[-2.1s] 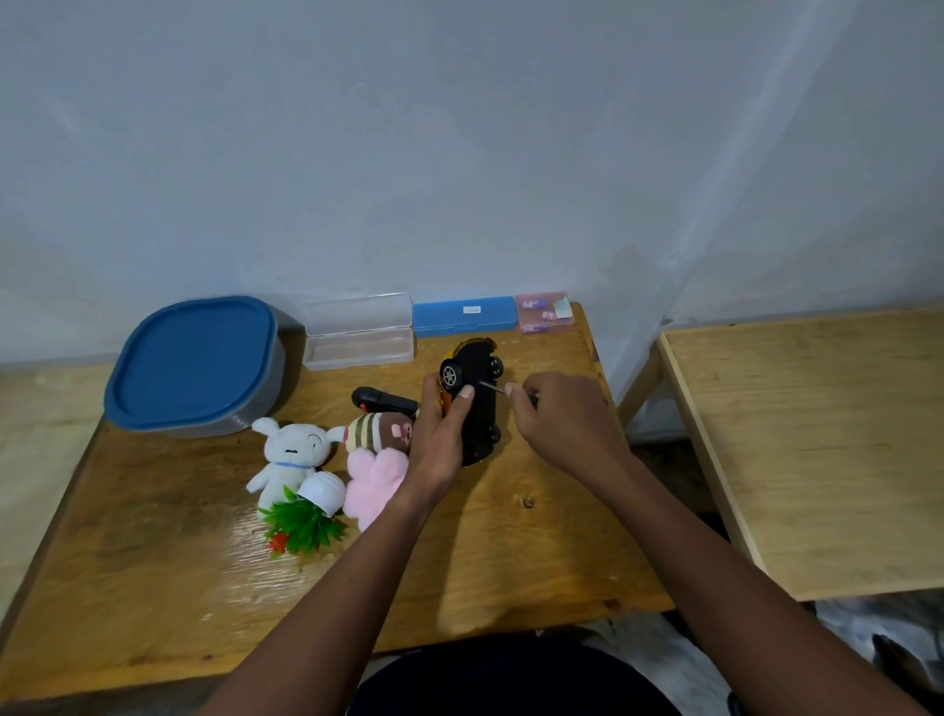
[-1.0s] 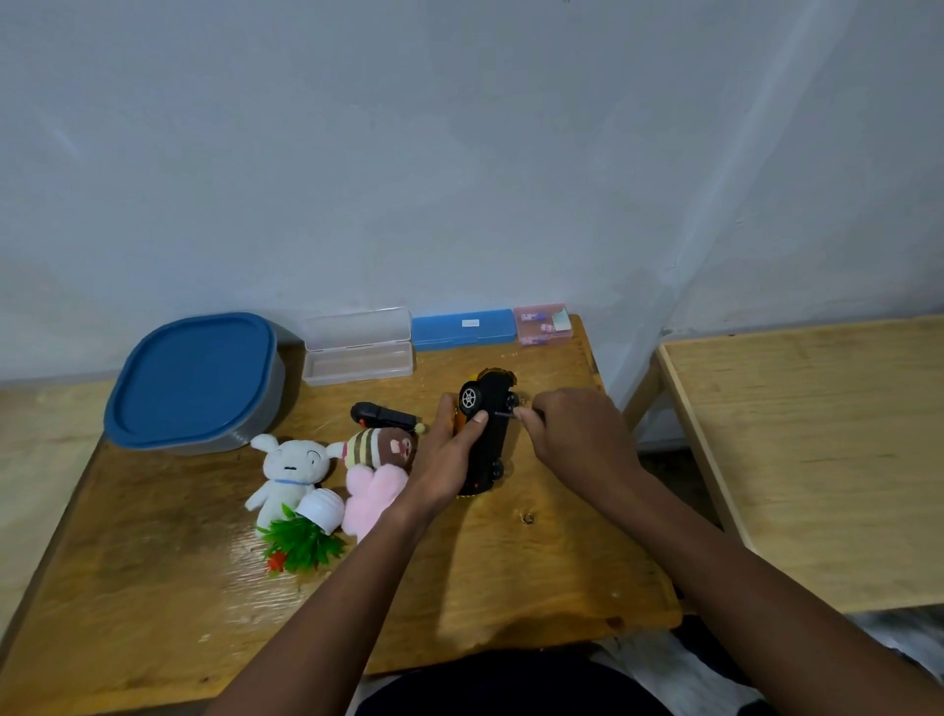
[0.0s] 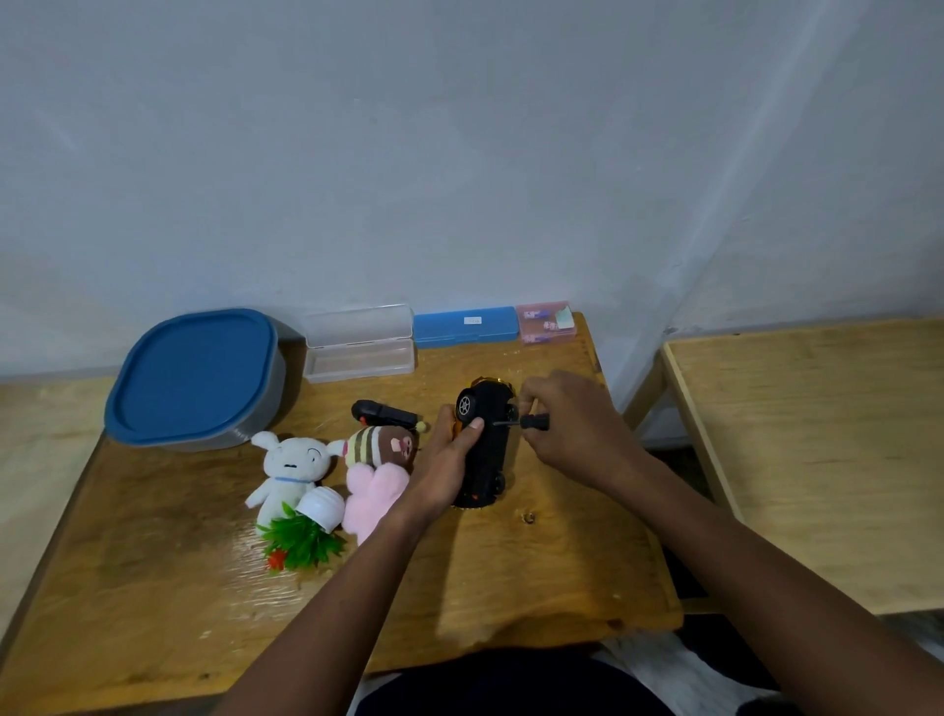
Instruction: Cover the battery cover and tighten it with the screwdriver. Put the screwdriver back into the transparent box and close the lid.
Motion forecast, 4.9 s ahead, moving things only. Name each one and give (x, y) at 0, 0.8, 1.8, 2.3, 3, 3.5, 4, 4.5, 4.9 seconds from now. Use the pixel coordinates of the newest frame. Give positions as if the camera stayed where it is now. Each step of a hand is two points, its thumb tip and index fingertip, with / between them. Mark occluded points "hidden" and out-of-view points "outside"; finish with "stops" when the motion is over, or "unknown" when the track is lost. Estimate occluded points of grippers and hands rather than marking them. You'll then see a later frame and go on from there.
gold toy car: (482, 440) (477, 449) (496, 415) (510, 410) stops
small black-handled screwdriver: (528, 422) (536, 422) (558, 421) (527, 389) (360, 351) (363, 352) hidden hidden hidden
left hand: (479, 417)/(481, 409) (475, 420)/(478, 421) (529, 409)/(483, 374) (486, 384)/(457, 353) (354, 380)/(311, 307) (344, 371)/(304, 298) (345, 360)/(321, 337) (349, 352)/(327, 328) (264, 349)/(253, 326)
right hand: (519, 428)/(518, 416) (530, 416)/(531, 432) (556, 425)/(555, 425) (527, 400)/(525, 391) (370, 351)/(364, 345) (394, 326)/(402, 308) (390, 354)/(392, 349) (400, 339)/(392, 335) (300, 360)/(314, 356)

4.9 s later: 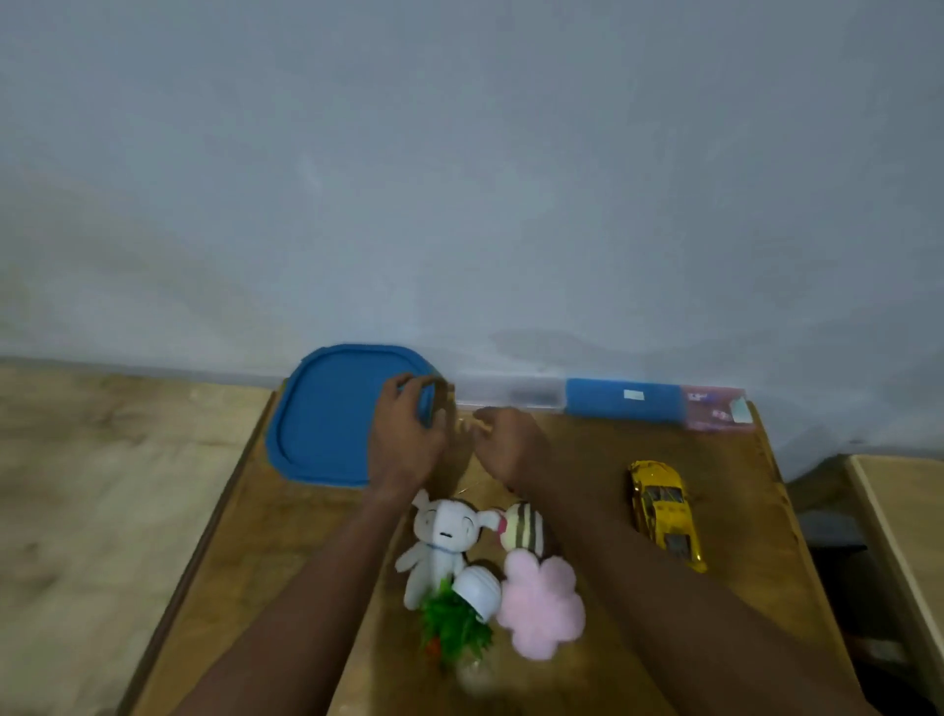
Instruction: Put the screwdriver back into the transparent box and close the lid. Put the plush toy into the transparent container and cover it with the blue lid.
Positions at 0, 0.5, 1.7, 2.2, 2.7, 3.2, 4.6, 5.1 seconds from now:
blue container lid: (348, 415) (353, 416) (345, 405) (287, 583) (301, 610) stops
white dog plush: (441, 543) (441, 543) (441, 543) (441, 543) (441, 543) (433, 546) (355, 411) (338, 401)
black toy with red and yellow tips: (537, 490) (537, 490) (537, 490) (537, 490) (537, 490) (537, 490) (471, 386) (391, 381)
left hand: (442, 410)/(430, 381) (275, 444)/(249, 422) (255, 433)/(246, 424) (171, 656)/(159, 613) (204, 687)/(198, 633) (394, 580)/(395, 531) (374, 432)/(322, 379) (334, 411)/(316, 379)
right hand: (469, 423)/(474, 416) (394, 440)/(412, 419) (391, 438)/(397, 426) (329, 660)/(346, 634) (334, 699)/(343, 678) (436, 557)/(454, 520) (466, 397)/(467, 380) (385, 382)/(392, 385)

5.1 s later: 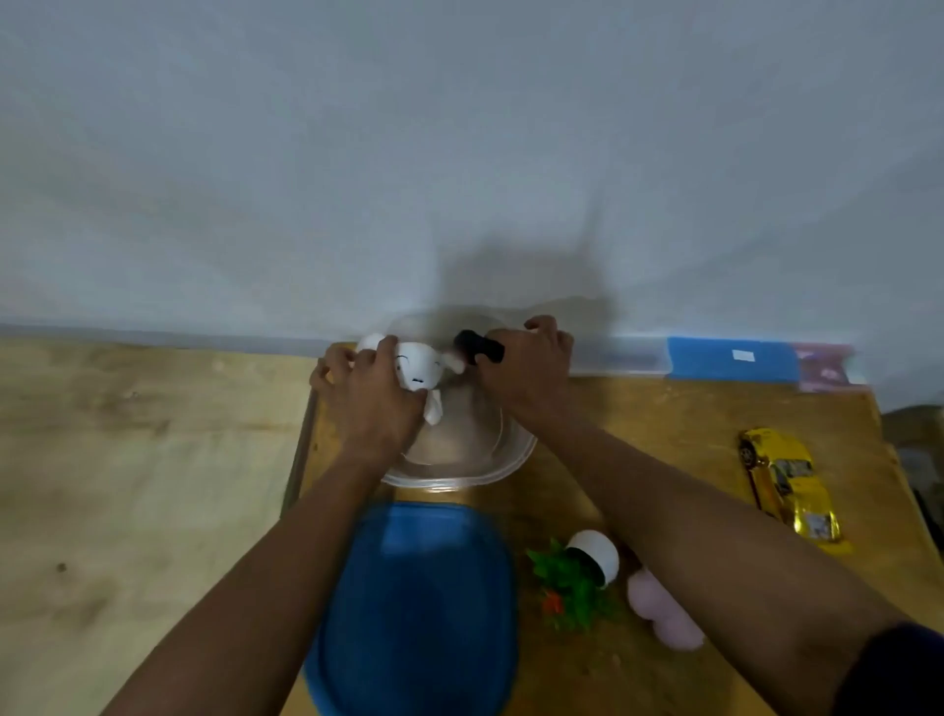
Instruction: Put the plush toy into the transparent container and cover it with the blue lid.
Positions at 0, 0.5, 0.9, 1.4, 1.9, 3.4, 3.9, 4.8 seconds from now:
blue container lid: (415, 614) (415, 614) (415, 614) (415, 614) (415, 614) (415, 614) (421, 615) (437, 424)
small artificial plant in white pot: (577, 576) (577, 576) (577, 576) (591, 557) (491, 457) (408, 444) (404, 454) hidden
pink flower and striped bee plush bunch: (664, 608) (664, 608) (664, 608) (674, 591) (596, 462) (475, 423) (475, 423) hidden
left hand: (423, 388)/(395, 349) (426, 379)/(394, 341) (535, 468)/(510, 431) (627, 592)/(603, 538) (530, 486)/(495, 431) (416, 470)/(392, 421) (384, 651)/(329, 608) (341, 432)/(333, 408)
right hand: (484, 353)/(487, 354) (486, 356)/(482, 337) (595, 444)/(599, 399) (676, 627)/(641, 512) (580, 491)/(593, 386) (488, 460)/(493, 429) (499, 641)/(505, 610) (528, 416)/(529, 392)

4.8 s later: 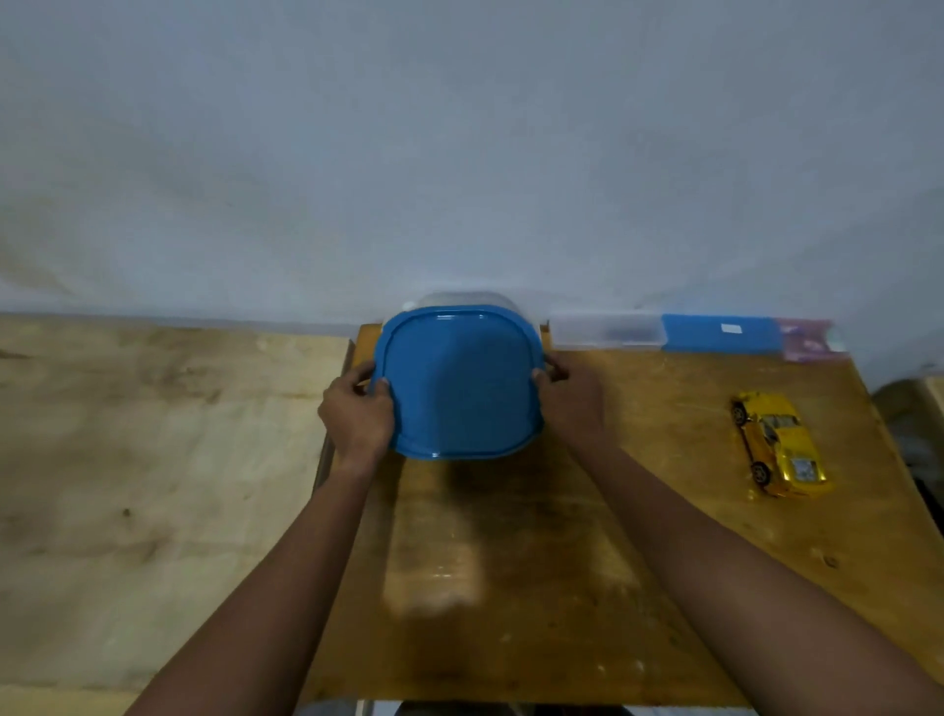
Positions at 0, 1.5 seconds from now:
blue container lid: (459, 382) (468, 357)
left hand: (377, 382)/(370, 364) (406, 320)/(406, 342)
right hand: (539, 368)/(539, 350) (540, 332)/(548, 355)

